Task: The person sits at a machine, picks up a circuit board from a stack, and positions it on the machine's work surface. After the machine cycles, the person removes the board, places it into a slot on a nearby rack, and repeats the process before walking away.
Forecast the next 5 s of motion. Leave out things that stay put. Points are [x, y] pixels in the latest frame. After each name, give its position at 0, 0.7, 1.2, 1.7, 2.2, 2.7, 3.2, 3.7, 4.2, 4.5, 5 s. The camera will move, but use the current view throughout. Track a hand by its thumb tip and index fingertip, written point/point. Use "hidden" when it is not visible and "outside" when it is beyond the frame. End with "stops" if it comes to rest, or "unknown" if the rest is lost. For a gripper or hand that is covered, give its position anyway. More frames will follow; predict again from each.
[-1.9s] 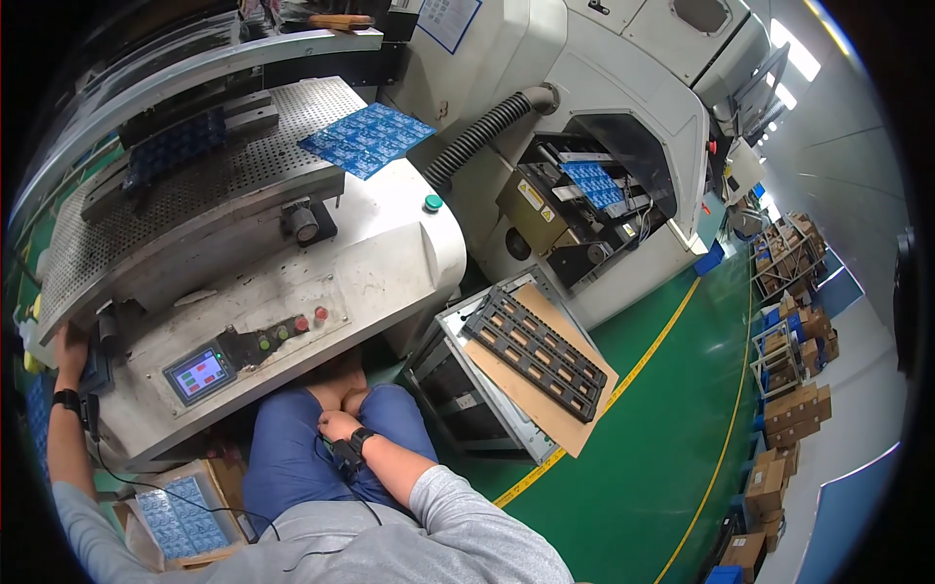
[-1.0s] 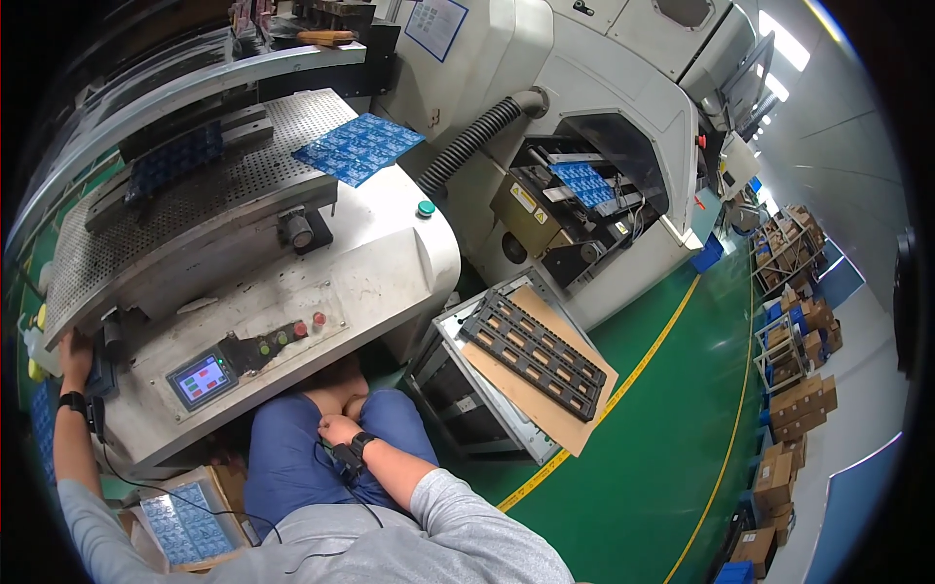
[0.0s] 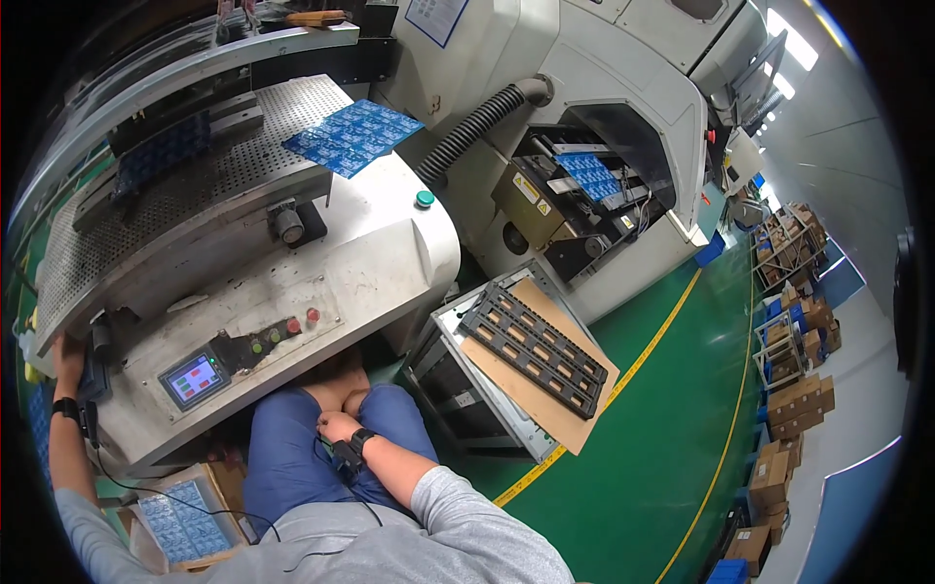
blue circuit board: [354, 137] [354, 137] [354, 137] [354, 137] [354, 137] [354, 137] [354, 137] [354, 137] [359, 136] [398, 138] [565, 167]
right hand: [316, 427]/[318, 424] [325, 425]/[328, 424] [333, 426]/[336, 424] [341, 426]/[345, 425] [343, 427]/[346, 427] [344, 427]/[347, 427] [369, 379]/[366, 380] [409, 180]/[392, 188] [399, 157]/[384, 167] [443, 160]/[432, 165] [587, 192]/[577, 194]

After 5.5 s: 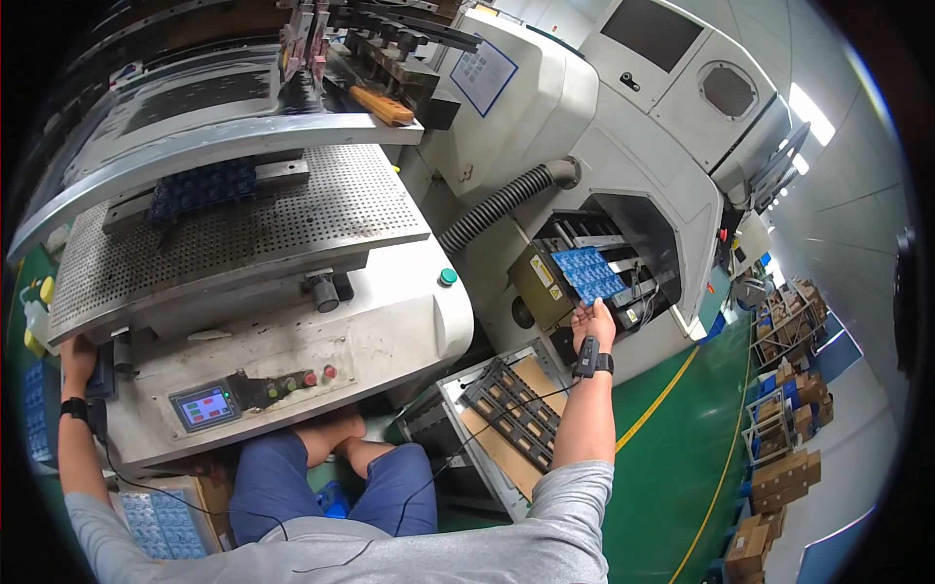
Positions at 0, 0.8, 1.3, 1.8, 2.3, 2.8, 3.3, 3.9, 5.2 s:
blue circuit board: [203, 190] [203, 190] [203, 190] [203, 190] [203, 190] [203, 189] [276, 176] [393, 214] [390, 211]
left hand: [84, 337]/[83, 319] [84, 341]/[81, 321] [90, 340]/[87, 326] [102, 334]/[92, 311] [110, 332]/[91, 299] [109, 334]/[88, 300] [110, 330]/[90, 297] [101, 333]/[92, 313] [97, 390]/[121, 407]
right hand: [600, 296]/[591, 298] [610, 295]/[605, 293] [606, 295]/[598, 297] [484, 208]/[483, 201] [294, 186]/[304, 188] [285, 186]/[297, 194] [380, 181]/[384, 183] [484, 222]/[480, 230] [356, 438]/[358, 433]

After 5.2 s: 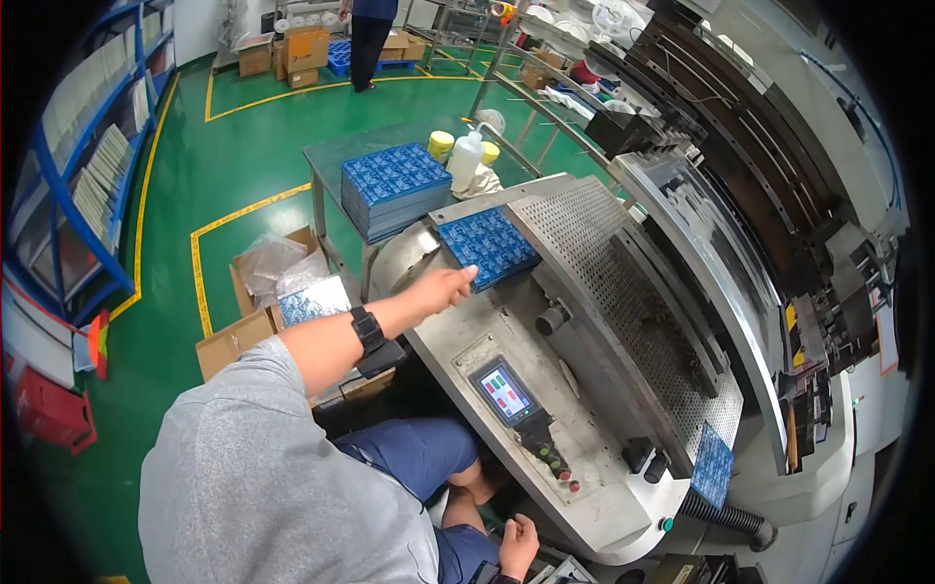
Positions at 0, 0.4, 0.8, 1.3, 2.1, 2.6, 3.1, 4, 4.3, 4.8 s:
blue circuit board: [486, 244] [469, 223] [480, 139] [684, 306] [681, 312] stops
left hand: [475, 269]/[465, 297] [463, 238]/[465, 261] [472, 175]/[479, 205] [671, 277]/[661, 295] [649, 297]/[647, 289] [650, 298]/[648, 289] [650, 297]/[650, 288] [648, 322]/[661, 301] [644, 332]/[657, 306] [645, 336]/[660, 307]
right hand: [516, 519]/[518, 518] [565, 489]/[575, 478] [664, 392]/[677, 379] [680, 368]/[717, 365] [680, 365]/[702, 364] [682, 368]/[696, 365] [681, 366]/[695, 362] unknown

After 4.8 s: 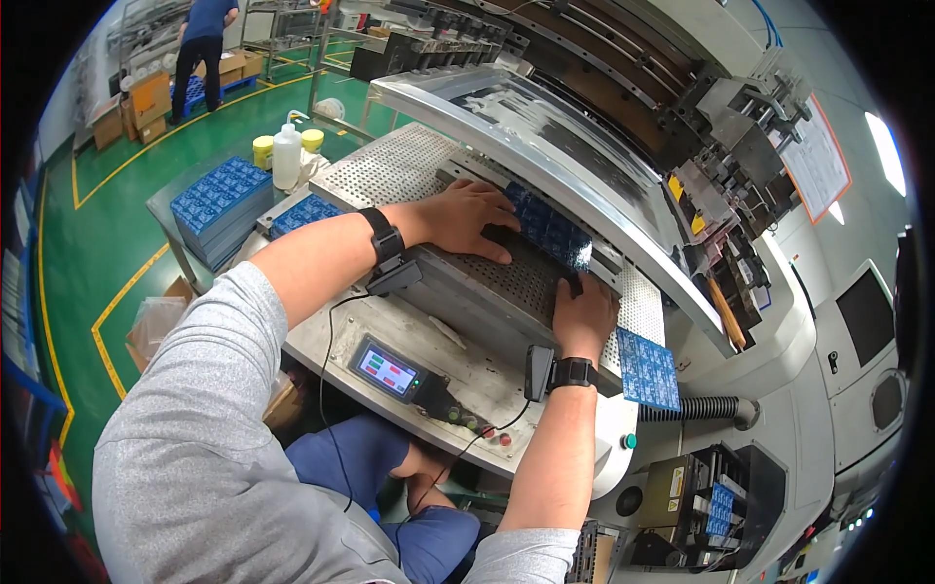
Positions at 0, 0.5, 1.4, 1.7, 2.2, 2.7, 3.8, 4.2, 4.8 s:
left hand: [504, 262]/[514, 227] [503, 265]/[514, 225] [507, 252]/[514, 217] [366, 197]/[348, 203] [348, 214]/[344, 179] [354, 229]/[360, 199] [344, 225]/[353, 209] [340, 228]/[353, 210] [322, 209]/[330, 197]
right hand: [566, 283]/[584, 273] [566, 283]/[592, 267] [566, 284]/[580, 269] [566, 284]/[585, 271] [512, 343]/[514, 341] [596, 445]/[604, 435] [621, 431]/[639, 432] [619, 430]/[644, 437] [571, 465]/[605, 477]

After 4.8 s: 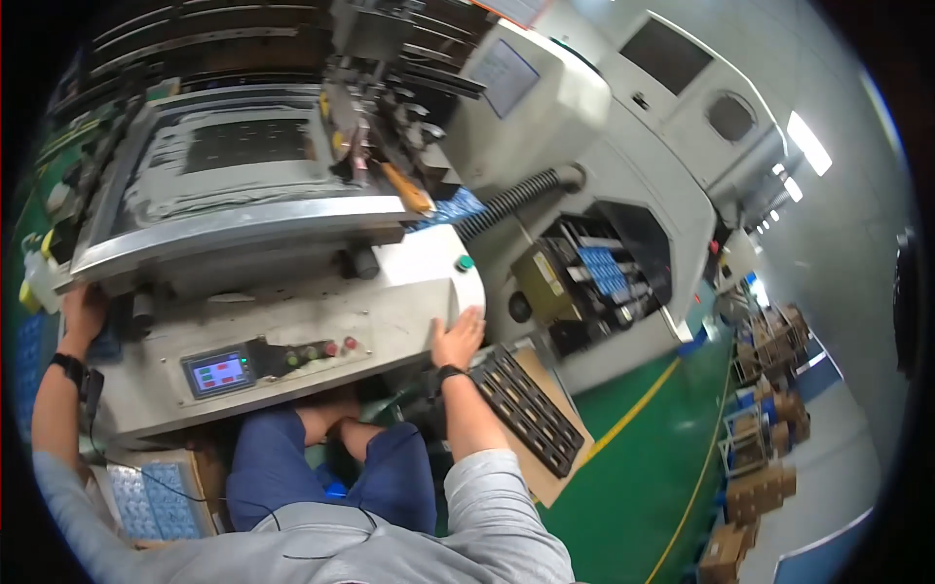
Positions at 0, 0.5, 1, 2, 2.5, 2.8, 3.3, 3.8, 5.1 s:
left hand: [96, 292]/[94, 277] [102, 279]/[99, 263] [109, 258]/[90, 238] [106, 269]/[93, 257] [105, 270]/[93, 258] [101, 273]/[90, 261] [108, 262]/[96, 251] [99, 262]/[93, 258] [99, 265]/[95, 258]
right hand: [438, 321]/[476, 309] [412, 423]/[414, 430] [411, 432]/[424, 427] [399, 432]/[409, 424] [408, 430]/[417, 427] [408, 430]/[414, 427] [415, 426]/[419, 426] unknown

